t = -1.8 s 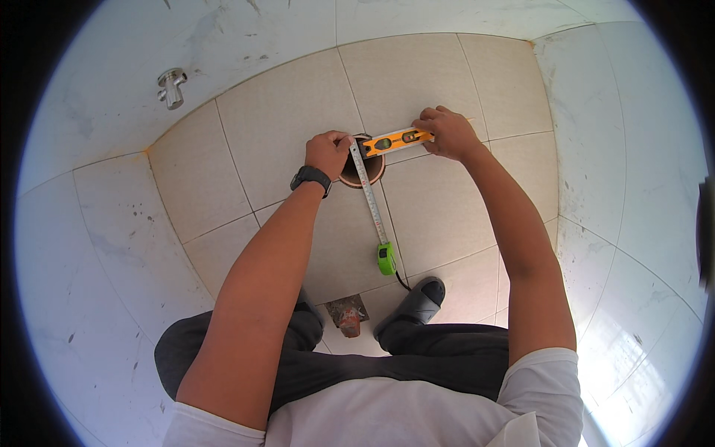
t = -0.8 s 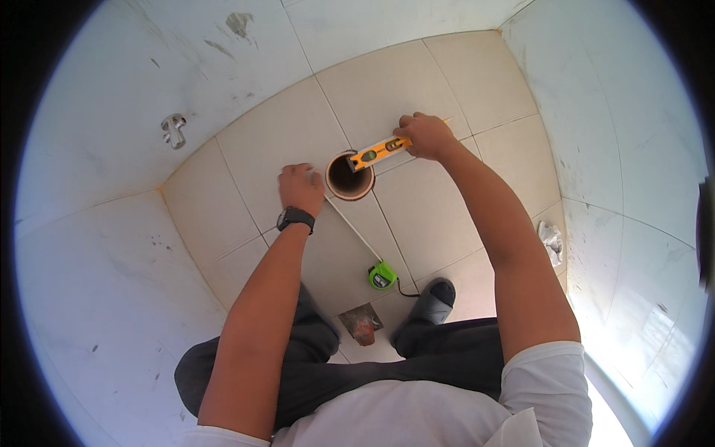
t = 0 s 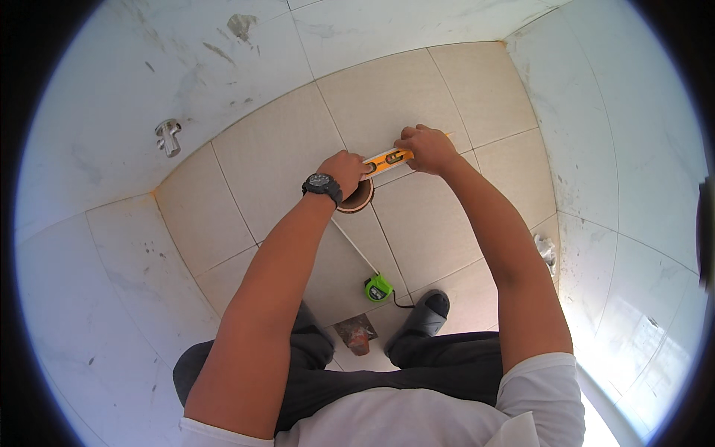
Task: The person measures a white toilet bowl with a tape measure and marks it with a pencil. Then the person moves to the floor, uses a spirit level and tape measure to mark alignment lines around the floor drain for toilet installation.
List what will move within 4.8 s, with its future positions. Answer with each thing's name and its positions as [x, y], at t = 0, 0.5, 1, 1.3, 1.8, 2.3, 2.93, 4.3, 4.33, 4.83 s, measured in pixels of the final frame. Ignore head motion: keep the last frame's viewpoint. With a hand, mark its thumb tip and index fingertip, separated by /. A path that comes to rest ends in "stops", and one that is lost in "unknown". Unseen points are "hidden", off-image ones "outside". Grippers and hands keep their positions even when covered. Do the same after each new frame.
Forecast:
green tape measure: [378, 289] [378, 289] [378, 289] [378, 289] [378, 289] [378, 289] [378, 289] [370, 287] [371, 287] [414, 273]
orange spirit level: [383, 162] [384, 162] [395, 156] [395, 156] [395, 156] [395, 156] [395, 155] [390, 149] [385, 143] [240, 241]
yellow pencil: [448, 134] [444, 132] [444, 156] [416, 179] [407, 176] [411, 178] [407, 177] [371, 277] [371, 275] [448, 282]
left hand: [360, 175]/[367, 171] [359, 173]/[367, 170] [367, 170]/[361, 169] [368, 169]/[358, 171] [368, 170]/[358, 171] [365, 170]/[359, 168] [365, 169]/[358, 169] [355, 165]/[355, 156] [347, 160]/[346, 149] [237, 276]/[225, 278]
right hand: [414, 161]/[400, 149] [412, 157]/[401, 148] [441, 139]/[426, 150] [413, 160]/[405, 173] [396, 164]/[396, 176] [402, 165]/[400, 175] [398, 164]/[396, 177] [364, 295]/[384, 275] [364, 296]/[385, 275] [413, 264]/[402, 261]

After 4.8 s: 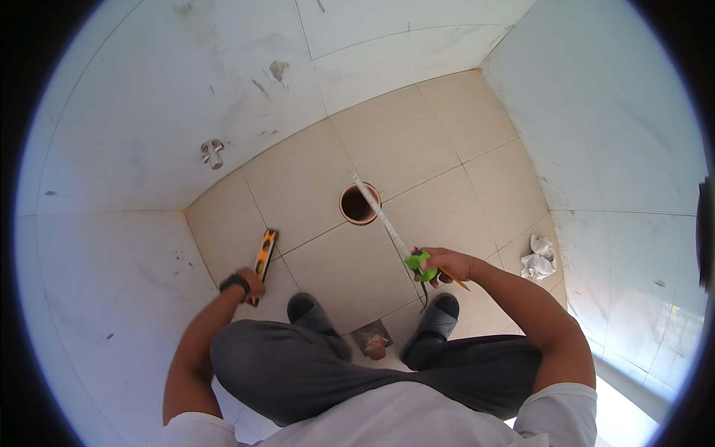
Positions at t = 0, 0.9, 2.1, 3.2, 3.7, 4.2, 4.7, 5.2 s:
green tape measure: [420, 266] [422, 242] [421, 275] stops
yellow pencil: [452, 277] [425, 226] [427, 270] stops
left hand: [259, 292]/[248, 293] [371, 157]/[372, 166] [362, 166]/[354, 170] [369, 169]/[356, 169] stops
right hand: [419, 261]/[410, 264] [416, 230]/[422, 239] [423, 274]/[430, 284] stops

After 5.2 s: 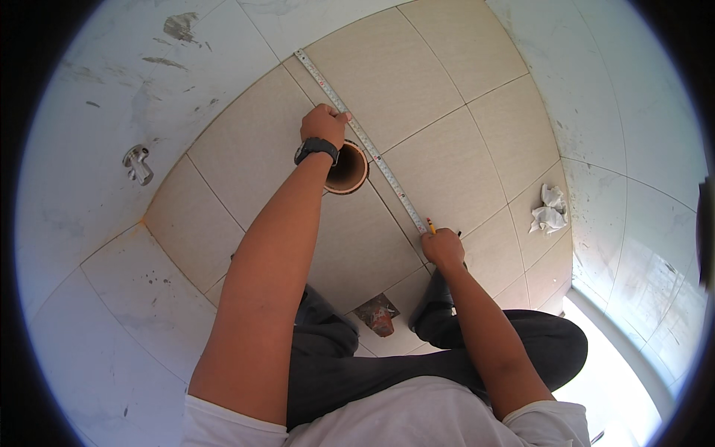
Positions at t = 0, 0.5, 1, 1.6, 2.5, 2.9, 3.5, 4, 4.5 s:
green tape measure: [425, 235] [423, 233] [429, 231] [461, 205] [435, 173] [424, 154] [423, 145] [423, 144] [463, 197]
yellow pencil: [431, 227] [429, 227] [437, 225] [468, 201] [446, 169] [424, 142] [451, 133] [430, 83] [456, 158]
left hand: [347, 115]/[332, 120] [344, 114]/[329, 118] [351, 114]/[336, 114] [392, 97]/[373, 87] [396, 109]/[370, 73] [399, 114]/[374, 74] [402, 114]/[377, 74] [383, 99]/[371, 72] [401, 113]/[376, 74]
right hand: [427, 234]/[437, 241] [426, 233]/[434, 240] [430, 230]/[437, 237] [461, 207]/[466, 215] [436, 174]/[449, 186] [423, 156]/[435, 155] [449, 115]/[437, 116] [426, 67]/[429, 61] [450, 141]/[454, 135]

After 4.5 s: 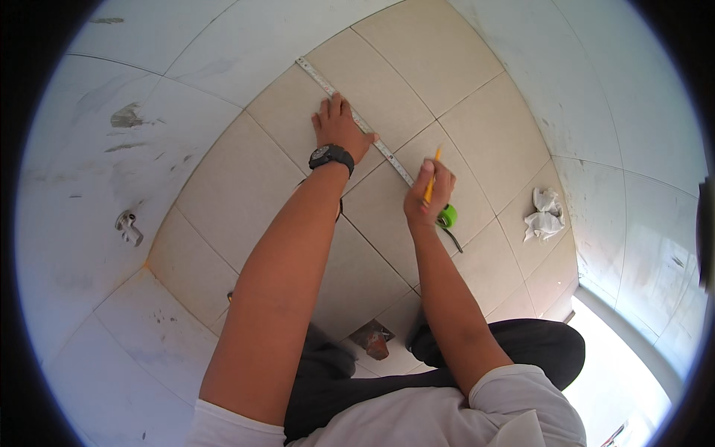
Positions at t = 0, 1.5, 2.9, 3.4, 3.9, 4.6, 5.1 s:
green tape measure: [447, 216] [428, 205] [429, 205] [426, 189] [420, 187] [363, 278] [369, 298]
yellow pencil: [432, 178] [401, 183] [400, 182] [434, 189] [430, 190] [365, 293] [379, 306]
left hand: [373, 136]/[343, 100] [369, 137]/[339, 100] [371, 136]/[340, 99] [373, 134]/[341, 98] [378, 129]/[340, 98] [283, 213]/[281, 214] [291, 200]/[284, 200]
right hand: [423, 161]/[428, 154] [381, 162]/[384, 159] [383, 162]/[385, 159] [418, 188]/[431, 175] [417, 194]/[423, 179] [352, 286]/[362, 270] [358, 299]/[370, 284]

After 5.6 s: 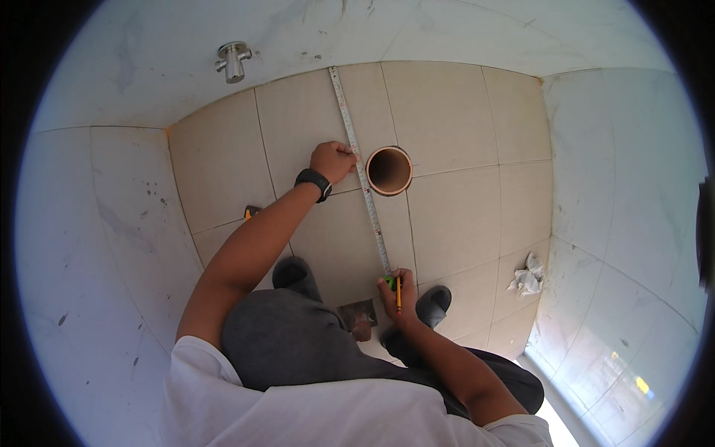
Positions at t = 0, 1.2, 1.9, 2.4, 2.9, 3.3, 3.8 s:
green tape measure: [391, 282] [373, 278] [364, 287] stops
yellow pencil: [399, 293] [375, 275] [367, 216] stops
left hand: [354, 158]/[347, 156] [358, 161]/[358, 132] [359, 163]/[357, 132] unknown
right hand: [379, 281]/[393, 276] [368, 269]/[376, 248] [359, 189]/[363, 189] stops

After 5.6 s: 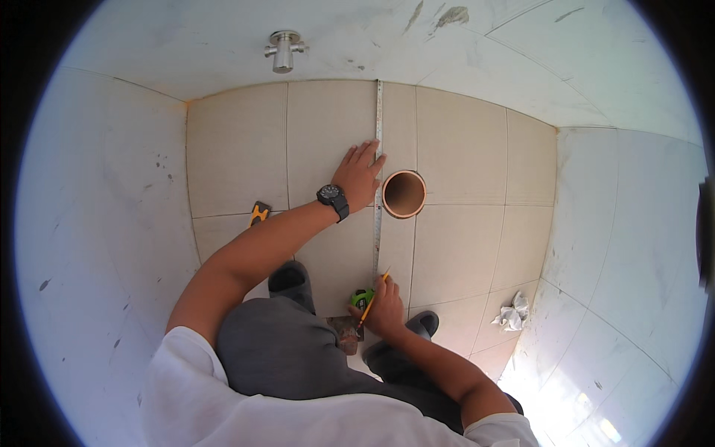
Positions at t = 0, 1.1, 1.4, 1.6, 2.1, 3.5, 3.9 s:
green tape measure: [362, 299] [340, 308] [337, 306] [333, 307] stops
yellow pencil: [372, 299] [357, 314] [360, 308] [392, 263] [349, 164] [325, 161] [326, 161]
left hand: [377, 181]/[381, 154] [338, 247]/[347, 253] [340, 248]/[349, 255] [340, 249]/[349, 257] [343, 247]/[354, 257] stops
right hand: [355, 304]/[377, 275] [339, 319]/[346, 292] [346, 307]/[350, 285] [369, 253]/[365, 238] [340, 187]/[338, 184] [331, 188]/[332, 184] [331, 188]/[332, 185]

